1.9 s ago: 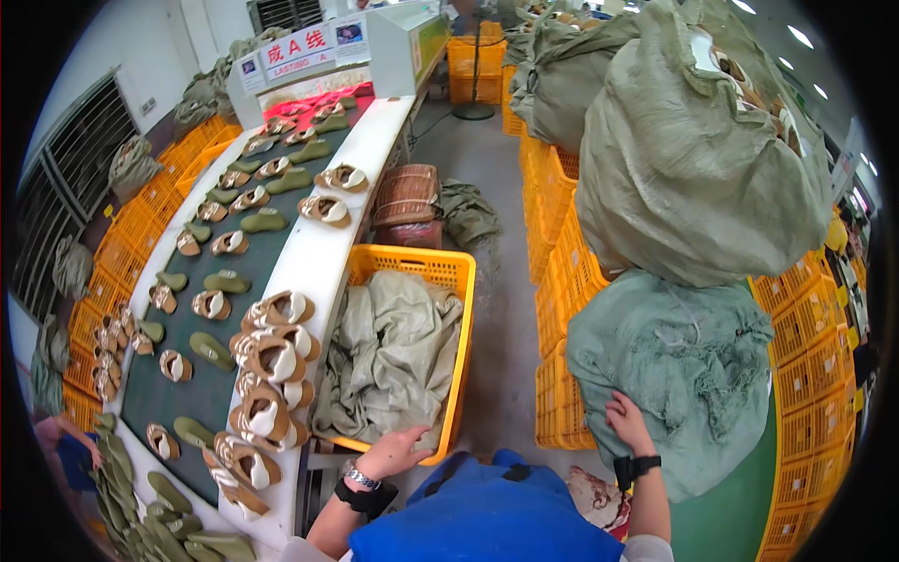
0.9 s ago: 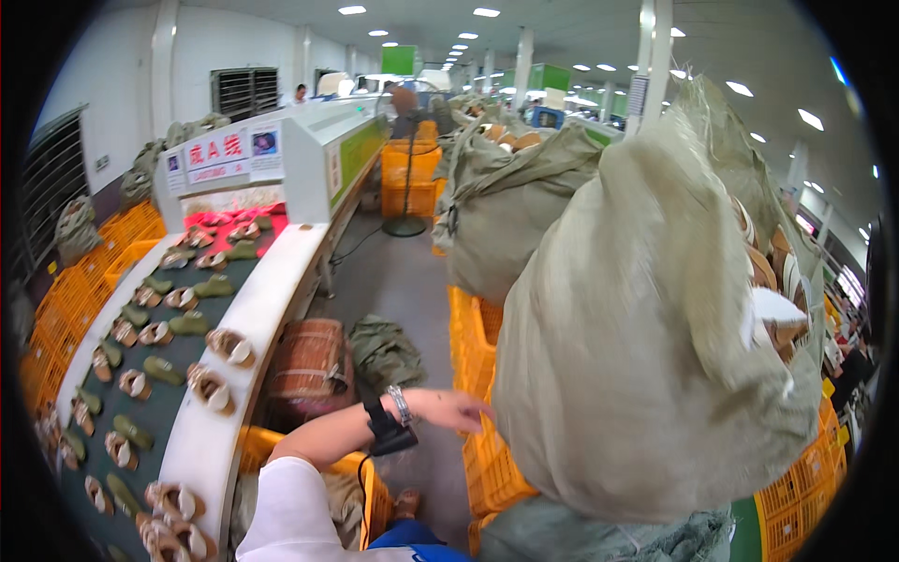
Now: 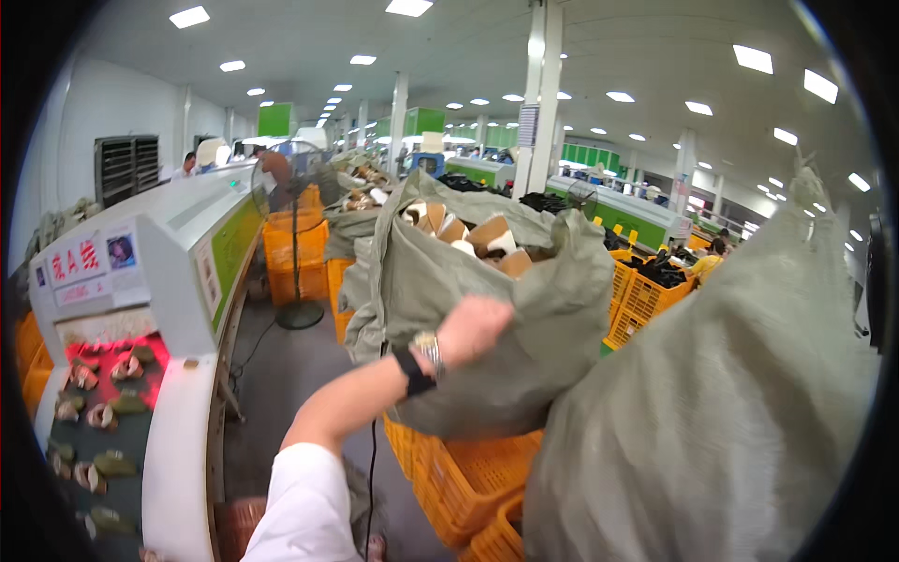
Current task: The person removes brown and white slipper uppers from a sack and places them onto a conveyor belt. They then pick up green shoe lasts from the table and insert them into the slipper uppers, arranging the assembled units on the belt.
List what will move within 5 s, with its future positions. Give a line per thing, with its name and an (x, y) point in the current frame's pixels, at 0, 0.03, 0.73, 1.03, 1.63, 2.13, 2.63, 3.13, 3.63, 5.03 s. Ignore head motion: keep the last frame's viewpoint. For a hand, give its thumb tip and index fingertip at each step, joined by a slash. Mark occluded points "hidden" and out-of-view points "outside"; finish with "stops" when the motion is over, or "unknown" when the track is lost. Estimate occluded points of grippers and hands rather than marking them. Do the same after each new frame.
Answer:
bunch of brown and white shoe uppers: (471, 236) (471, 236) (471, 236) (471, 236) (471, 236) (448, 242) (445, 227) (435, 231) (440, 177) (486, 244)
left hand: (490, 327)/(503, 307) (494, 337)/(510, 320) (424, 221)/(434, 212) (417, 212)/(429, 209) (398, 237)/(423, 205) (400, 264)/(436, 223) (401, 257)/(440, 217) (417, 278)/(450, 238) (439, 207)/(447, 164) (429, 263)/(460, 212)
right hand: outside outside (617, 316)/(625, 328) (560, 255)/(563, 246) (541, 332)/(552, 287) (505, 322)/(526, 269) (481, 301)/(530, 256) (445, 276)/(491, 256) (443, 178)/(492, 140) (499, 305)/(561, 289)

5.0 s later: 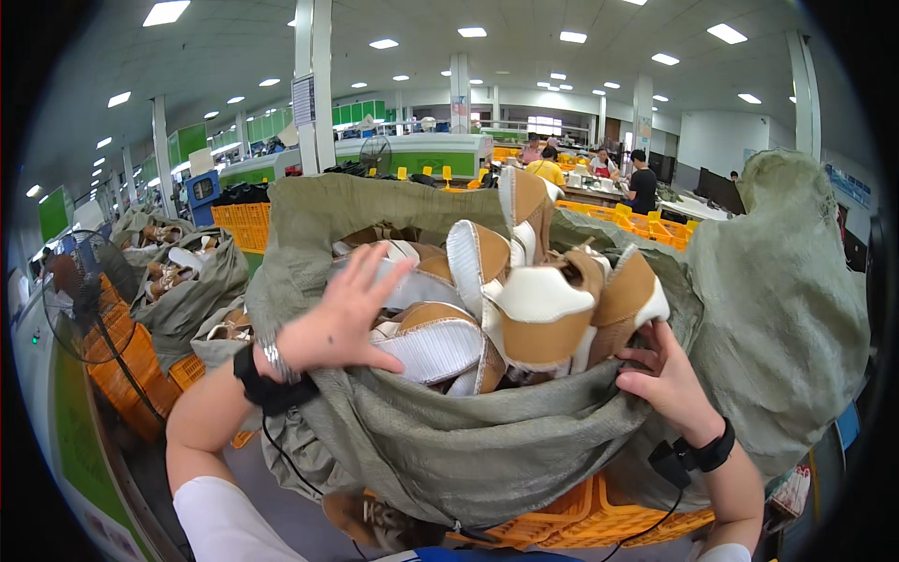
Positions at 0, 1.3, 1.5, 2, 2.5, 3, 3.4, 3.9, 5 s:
bunch of brown and white shoe uppers: (513, 302) (626, 168) (807, 263) hidden hidden hidden hidden hidden hidden
brown and white shoe upper: (386, 524) (386, 524) (386, 524) (386, 524) (386, 524) (386, 524) (386, 524) (386, 524) outside
left hand: (400, 371)/(407, 260) (513, 155)/(503, 113) (816, 253)/(807, 189) unknown
right hand: (617, 387)/(639, 315) (718, 149)/(713, 116) unknown

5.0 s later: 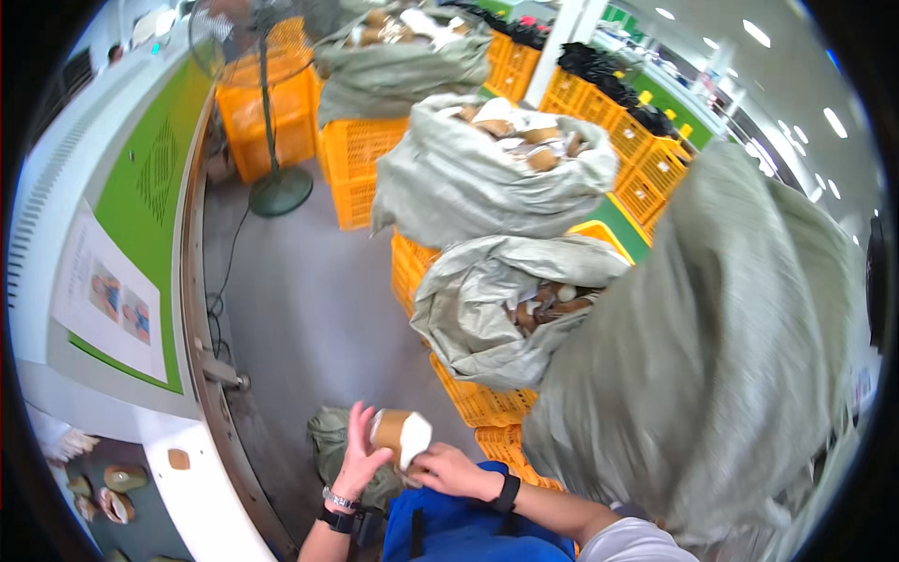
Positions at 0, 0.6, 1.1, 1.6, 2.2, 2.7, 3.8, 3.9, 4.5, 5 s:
large grey-green woven sack of shoe uppers: (688, 351) (688, 351) (705, 375) (750, 342) (814, 364) stops
brown and white shoe upper: (400, 438) (600, 259) (767, 378) (757, 391) (757, 391) (725, 372) (737, 377) (732, 385) (735, 372) (733, 381)
bunch of brown and white shoe uppers: hidden (768, 381) (768, 381) (768, 381) (757, 377) (741, 379) (740, 372) (739, 378) (746, 360) (747, 358)
right hand: (416, 477)/(411, 463) (805, 479)/(815, 469) (787, 470)/(798, 461) (827, 397)/(818, 397) (786, 439)/(804, 423) (798, 442)/(798, 433) (803, 419)/(795, 422) (803, 420)/(790, 425) (807, 396)/(781, 407) (802, 404)/(783, 399)

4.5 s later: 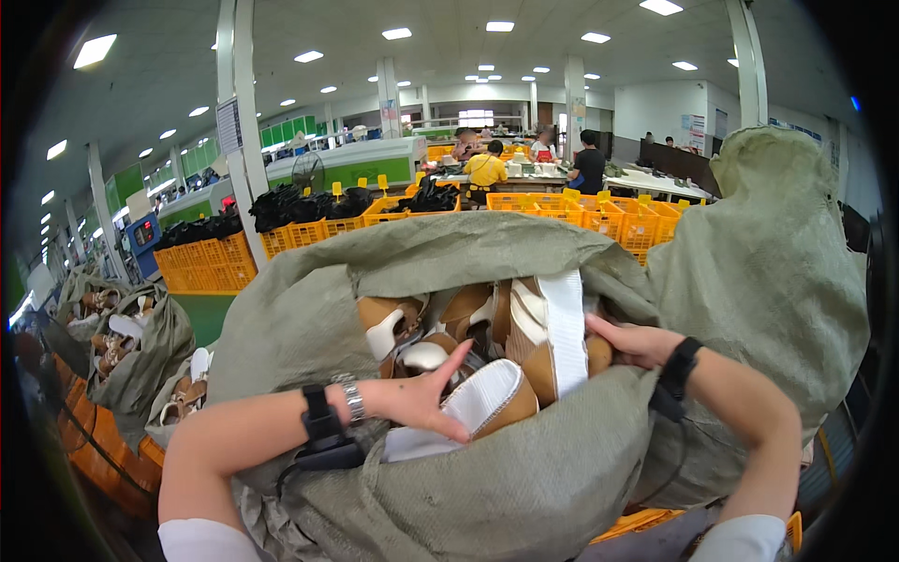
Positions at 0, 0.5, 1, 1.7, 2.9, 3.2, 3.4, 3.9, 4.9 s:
brown and white shoe upper: (466, 410) (476, 415) (465, 488) (479, 466) hidden hidden hidden hidden hidden
bunch of brown and white shoe uppers: (513, 344) (512, 341) (488, 370) (507, 366) (648, 203) (860, 364) hidden hidden hidden
left hand: (466, 441)/(465, 340) (480, 433)/(454, 339) (472, 478)/(471, 377) (455, 496)/(453, 374) unknown
right hand: (581, 322)/(577, 348) (574, 345)/(576, 334) (542, 423)/(547, 312) (603, 380)/(594, 362) (774, 212)/(635, 26) unknown

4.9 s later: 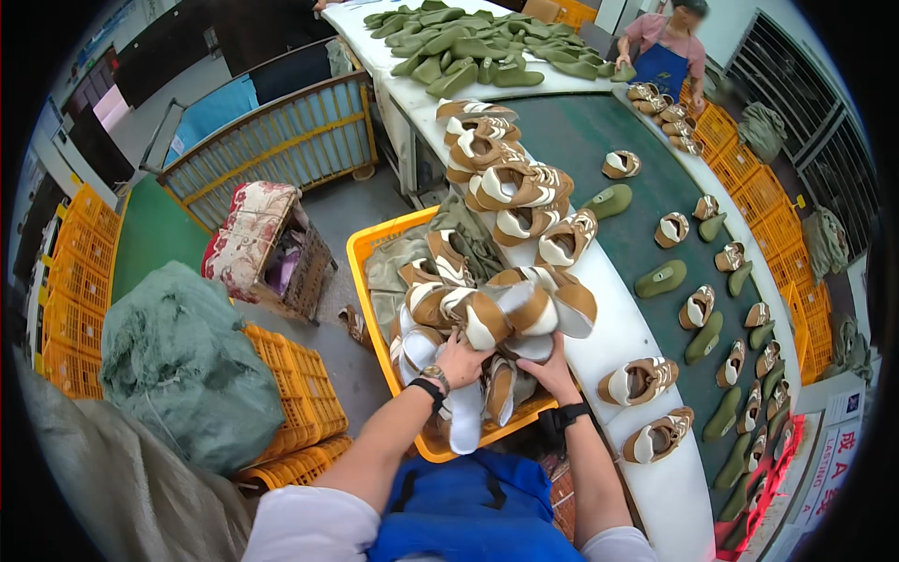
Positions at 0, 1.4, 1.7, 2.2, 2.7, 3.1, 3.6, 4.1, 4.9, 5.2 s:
bunch of brown and white shoe uppers: (503, 316) hidden (483, 348) stops
brown and white shoe upper: (354, 325) (356, 324) (369, 352) (317, 251) (395, 159) (401, 120) (445, 125) (472, 61) (541, 43) (541, 43)
green shoe last: (517, 77) (517, 77) (517, 77) (517, 77) (517, 77) (517, 77) (517, 77) (517, 77) (531, 81) (563, 105)
left hand: (478, 365)/(496, 346) (364, 330)/(349, 326) (373, 351)/(373, 357) (294, 269)/(307, 266) (360, 166)/(378, 166) (359, 127)/(378, 130) (283, 54)/(328, 56) outside (423, 61)/(430, 62) (433, 68)/(440, 71)
right hand: (519, 362)/(550, 324) (556, 392)/(569, 386) (552, 397)/(563, 392) (561, 404)/(564, 398) (426, 274)/(449, 249) (351, 161)/(374, 150) (429, 156)/(440, 157) (470, 77)/(474, 87) (510, 86)/(528, 87) (571, 109)/(582, 115)

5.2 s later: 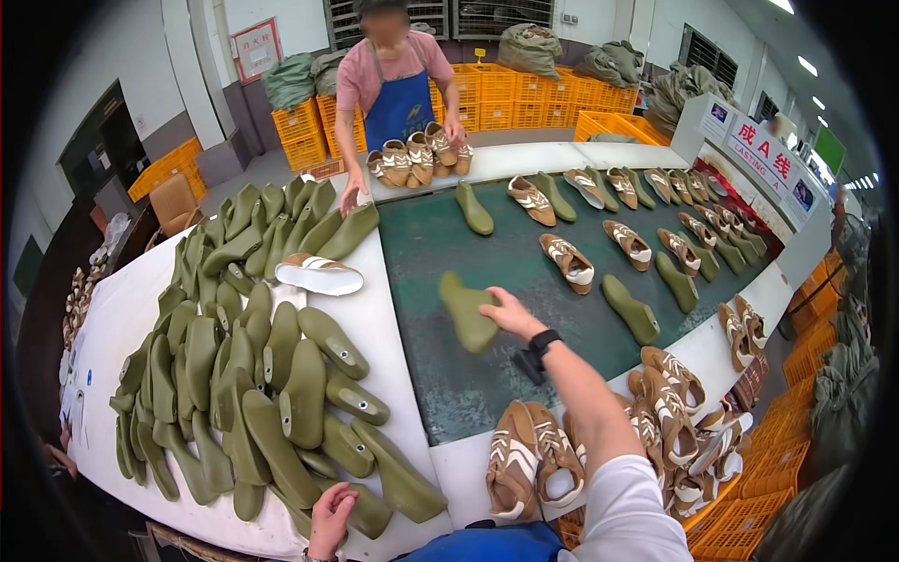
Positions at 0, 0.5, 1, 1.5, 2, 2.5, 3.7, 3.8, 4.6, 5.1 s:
green shoe last: (468, 312) (541, 320) stops
brown and white shoe upper: (511, 461) (511, 461) (509, 484) (457, 481) (485, 289) (503, 299) stops
green shoe last: (400, 475) (400, 475) (400, 475) (400, 475) (400, 475) (403, 472) (458, 376) (454, 353) (466, 363) (466, 363)
brown and white shoe upper: (556, 457) (556, 457) (556, 457) (556, 457) (556, 457) (556, 457) (556, 457) (556, 457) (547, 450) (510, 451)
left hand: (350, 500)/(347, 484) (432, 511)/(428, 489) (469, 480)/(467, 462) (409, 417)/(421, 413) (396, 477)/(388, 465) (411, 487)/(375, 465) (374, 507)/(368, 494) (380, 511)/(376, 499) (448, 505)/(452, 490) (433, 508)/(435, 490)
right hand: (484, 306)/(486, 291) (547, 388)/(534, 379) (529, 517)/(534, 500) (565, 483)/(527, 474) (504, 327)/(515, 318) (456, 414)/(449, 401) (477, 371)/(483, 360) (471, 369)/(480, 349) (557, 474)/(572, 451) (514, 502)/(520, 484)

